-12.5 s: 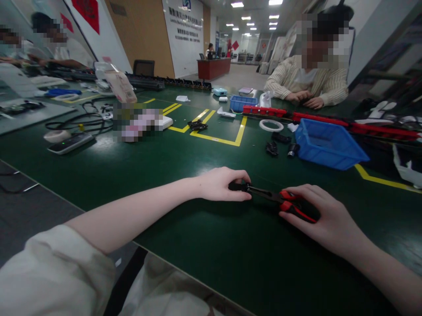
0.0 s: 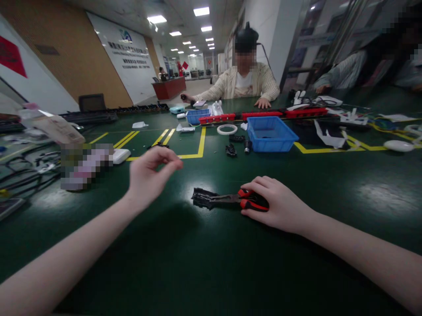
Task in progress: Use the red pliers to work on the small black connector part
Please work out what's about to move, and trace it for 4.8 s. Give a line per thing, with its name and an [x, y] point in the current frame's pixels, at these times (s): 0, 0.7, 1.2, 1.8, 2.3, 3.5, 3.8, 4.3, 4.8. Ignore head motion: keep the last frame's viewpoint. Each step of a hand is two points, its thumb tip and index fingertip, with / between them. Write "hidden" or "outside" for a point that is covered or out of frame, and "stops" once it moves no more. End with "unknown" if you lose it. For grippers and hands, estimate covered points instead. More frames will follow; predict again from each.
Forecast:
red and black needle-nose pliers: [240, 199] [249, 193] [246, 193] [245, 196] [243, 197] [245, 193] [244, 197] stops
left hand: [183, 164]/[182, 162] [207, 206]/[208, 191] [209, 207]/[205, 197] [213, 210]/[202, 202] [212, 212]/[203, 201] [213, 214]/[201, 205] [213, 215]/[202, 203] stops
right hand: [243, 213]/[241, 192] [254, 204]/[247, 184] [251, 207]/[246, 189] [248, 208]/[243, 191] [247, 210]/[243, 192] [250, 206]/[245, 185] [249, 208]/[243, 189] stops

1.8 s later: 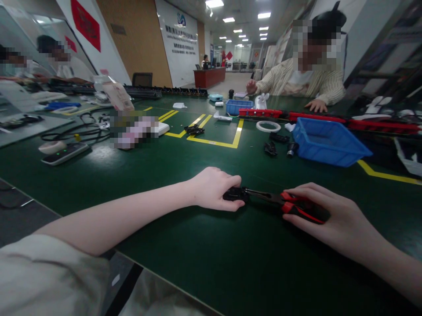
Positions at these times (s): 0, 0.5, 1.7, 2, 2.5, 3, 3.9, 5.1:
left hand: [243, 204]/[232, 192] [243, 206]/[233, 192] [243, 208]/[230, 195] [243, 210]/[232, 194] [243, 208]/[232, 193] [243, 209]/[235, 193] [239, 208]/[243, 191] [245, 219]/[260, 184]
right hand: [285, 216]/[282, 196] [284, 217]/[281, 196] [289, 213]/[289, 190] [287, 216]/[284, 193] [287, 215]/[285, 193] [285, 215]/[285, 194] [286, 216]/[284, 195] [281, 218]/[278, 198]

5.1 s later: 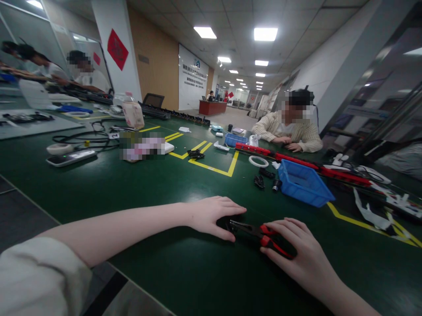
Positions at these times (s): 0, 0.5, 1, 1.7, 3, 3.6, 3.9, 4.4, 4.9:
small black connector part: [227, 223] [227, 224] [226, 223] [225, 223] [225, 224] [225, 223] [225, 223] [223, 214] [219, 207]
left hand: [234, 244]/[249, 213] [234, 243]/[249, 212] [234, 242]/[249, 214] [234, 240]/[248, 214] [233, 240]/[248, 215] [233, 241]/[249, 214] [232, 241]/[247, 215] [229, 226]/[233, 217] [226, 216]/[227, 217]
right hand: [264, 247]/[263, 228] [263, 247]/[262, 229] [263, 250]/[261, 231] [265, 250]/[263, 232] [264, 249]/[261, 230] [264, 248]/[261, 228] [265, 245]/[262, 223] [268, 239]/[266, 217] [272, 241]/[271, 216]

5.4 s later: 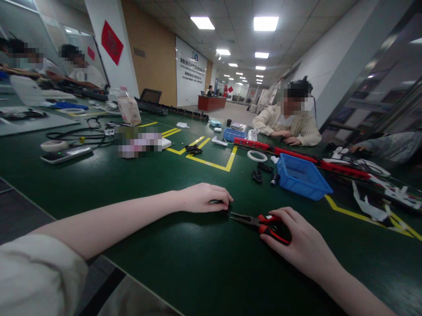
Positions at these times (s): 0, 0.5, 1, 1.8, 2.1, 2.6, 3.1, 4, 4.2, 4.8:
small black connector part: [218, 203] [219, 205] [219, 205] [224, 219] stops
left hand: [225, 210]/[226, 211] [223, 221]/[238, 196] [221, 224]/[235, 198] [225, 244]/[242, 213] [224, 243]/[242, 213] [224, 241]/[242, 213] [225, 242]/[242, 212] [226, 239]/[242, 212] [225, 238]/[241, 212] [225, 242]/[246, 208]
right hand: [264, 234]/[267, 216] [265, 234]/[273, 214] [267, 242]/[272, 216] [263, 242]/[267, 219] [261, 242]/[264, 222] [260, 240]/[261, 224] [258, 246]/[259, 225] [256, 242]/[260, 228] [256, 241]/[259, 225] [259, 243]/[263, 226]

